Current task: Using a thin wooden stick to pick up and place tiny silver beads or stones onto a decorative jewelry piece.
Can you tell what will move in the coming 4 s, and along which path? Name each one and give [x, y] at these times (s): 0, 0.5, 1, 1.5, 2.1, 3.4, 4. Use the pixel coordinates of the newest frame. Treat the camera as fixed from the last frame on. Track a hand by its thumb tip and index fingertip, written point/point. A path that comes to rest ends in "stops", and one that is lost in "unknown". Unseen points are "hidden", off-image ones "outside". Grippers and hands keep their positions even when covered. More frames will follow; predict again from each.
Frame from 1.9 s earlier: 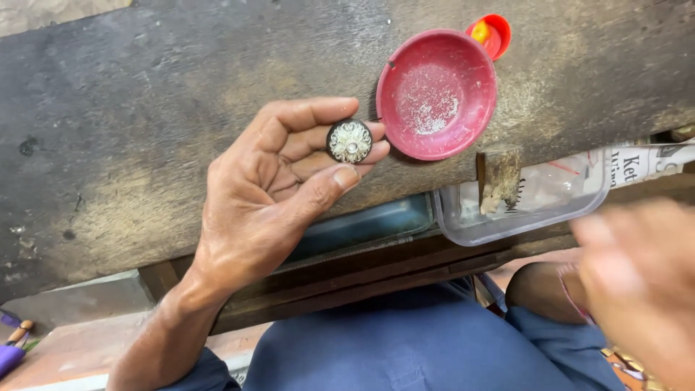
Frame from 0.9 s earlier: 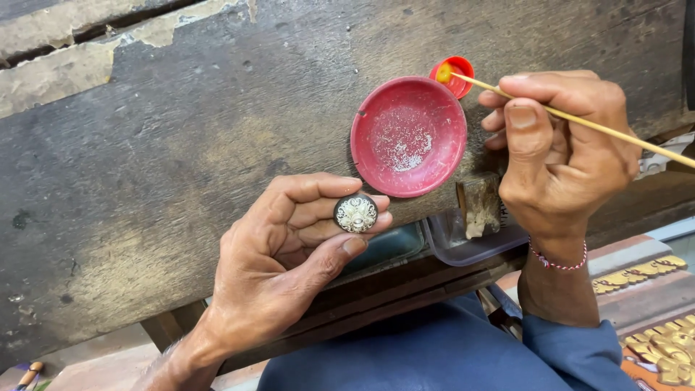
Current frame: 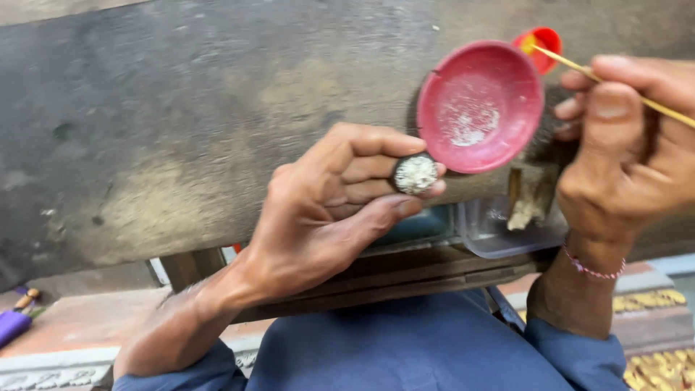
round silver filigree jewelry piece on dark base: [415, 174] [402, 178] [408, 187] [406, 193] [412, 196] [396, 174] [396, 174]
thin wooden stick: [630, 95] [589, 208] [543, 234] [535, 231] [543, 229] [530, 226] [528, 225]
left hand: [416, 209]/[415, 148] [394, 202]/[399, 159] [414, 220]/[405, 166] [416, 229]/[400, 170] [409, 228]/[409, 172] [394, 209]/[405, 149] [392, 209]/[403, 149]
right hand: [617, 81]/[607, 68] [587, 210]/[571, 185] [511, 223]/[500, 194] [502, 220]/[488, 190] [514, 218]/[505, 194] [494, 216]/[484, 195] [489, 212]/[478, 190]

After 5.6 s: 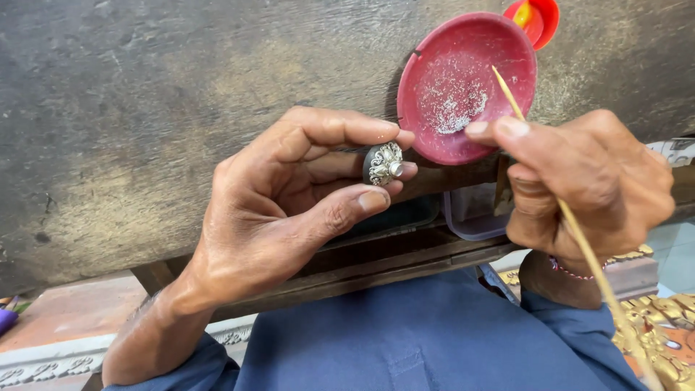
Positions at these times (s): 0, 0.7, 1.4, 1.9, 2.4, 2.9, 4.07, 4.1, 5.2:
thin wooden stick: [567, 212] [619, 164] [582, 211] [606, 179] [581, 165] [676, 92] [628, 170] [612, 184] [526, 220]
right hand: [525, 162]/[509, 135] [599, 168]/[587, 113] [548, 178]/[533, 134] [569, 171]/[564, 154] [549, 151]/[545, 141] [639, 60]/[617, 59] [605, 165]/[589, 149] [596, 179]/[582, 161] [480, 208]/[475, 188]

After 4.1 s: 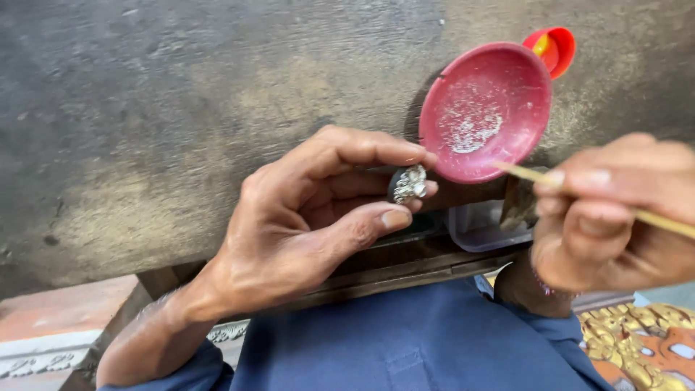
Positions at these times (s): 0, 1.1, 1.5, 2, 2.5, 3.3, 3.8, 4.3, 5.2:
thin wooden stick: [619, 209] [539, 239] [539, 232] [547, 236] [622, 213] [611, 214] [592, 197] [583, 189] [586, 184]
right hand: [606, 204]/[590, 184] [496, 226]/[489, 205] [502, 223]/[490, 200] [516, 231]/[507, 201] [576, 160]/[586, 122] [587, 212]/[589, 143] [567, 177]/[556, 170] [555, 169]/[542, 159] [558, 161]/[548, 155]

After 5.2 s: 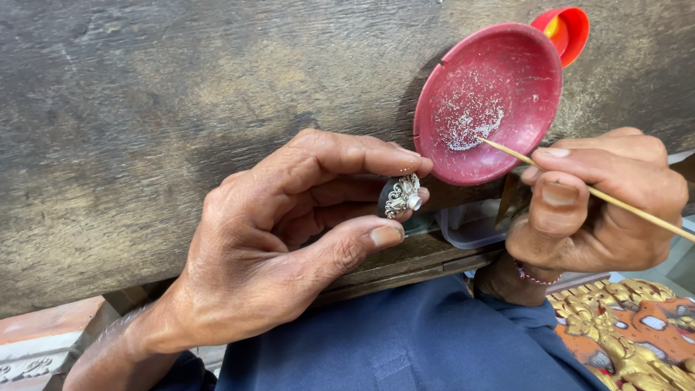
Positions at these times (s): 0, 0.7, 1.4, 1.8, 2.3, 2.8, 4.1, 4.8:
right hand: [565, 166]/[551, 157] [556, 168]/[535, 149] [576, 171]/[561, 158] stops

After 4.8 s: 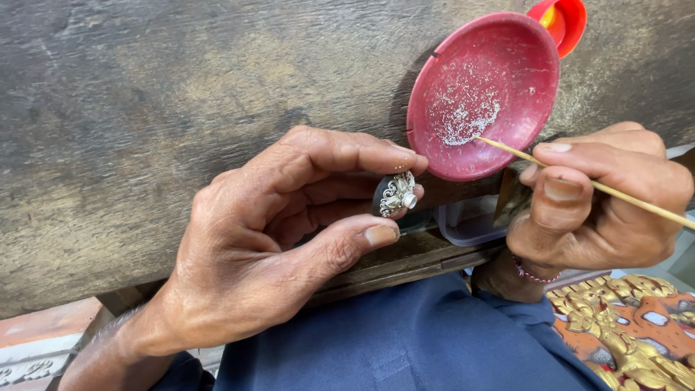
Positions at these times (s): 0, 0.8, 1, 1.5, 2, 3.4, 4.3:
thin wooden stick: [595, 186] [564, 228] [596, 226] [614, 203] [607, 191] [599, 181] [583, 221]
right hand: [569, 168]/[558, 154] [537, 169]/[527, 138] [569, 182]/[563, 135] [596, 183]/[575, 170] [584, 168]/[563, 158] [575, 164]/[555, 153] [552, 176]/[537, 142]

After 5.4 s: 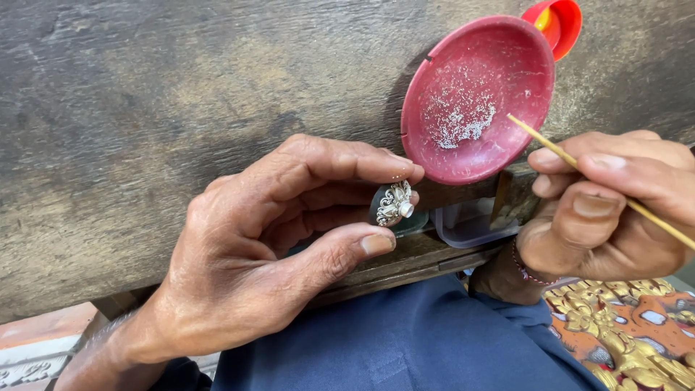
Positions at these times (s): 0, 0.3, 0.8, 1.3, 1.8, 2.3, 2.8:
thin wooden stick: [621, 195] [601, 194] [588, 214] [593, 221] [550, 228] [622, 211] [599, 204]
right hand: [610, 178]/[586, 160] [593, 178]/[563, 165] [554, 188]/[551, 138] [569, 189]/[560, 140] [537, 189]/[523, 154] [629, 228]/[603, 149] [584, 198]/[562, 172]

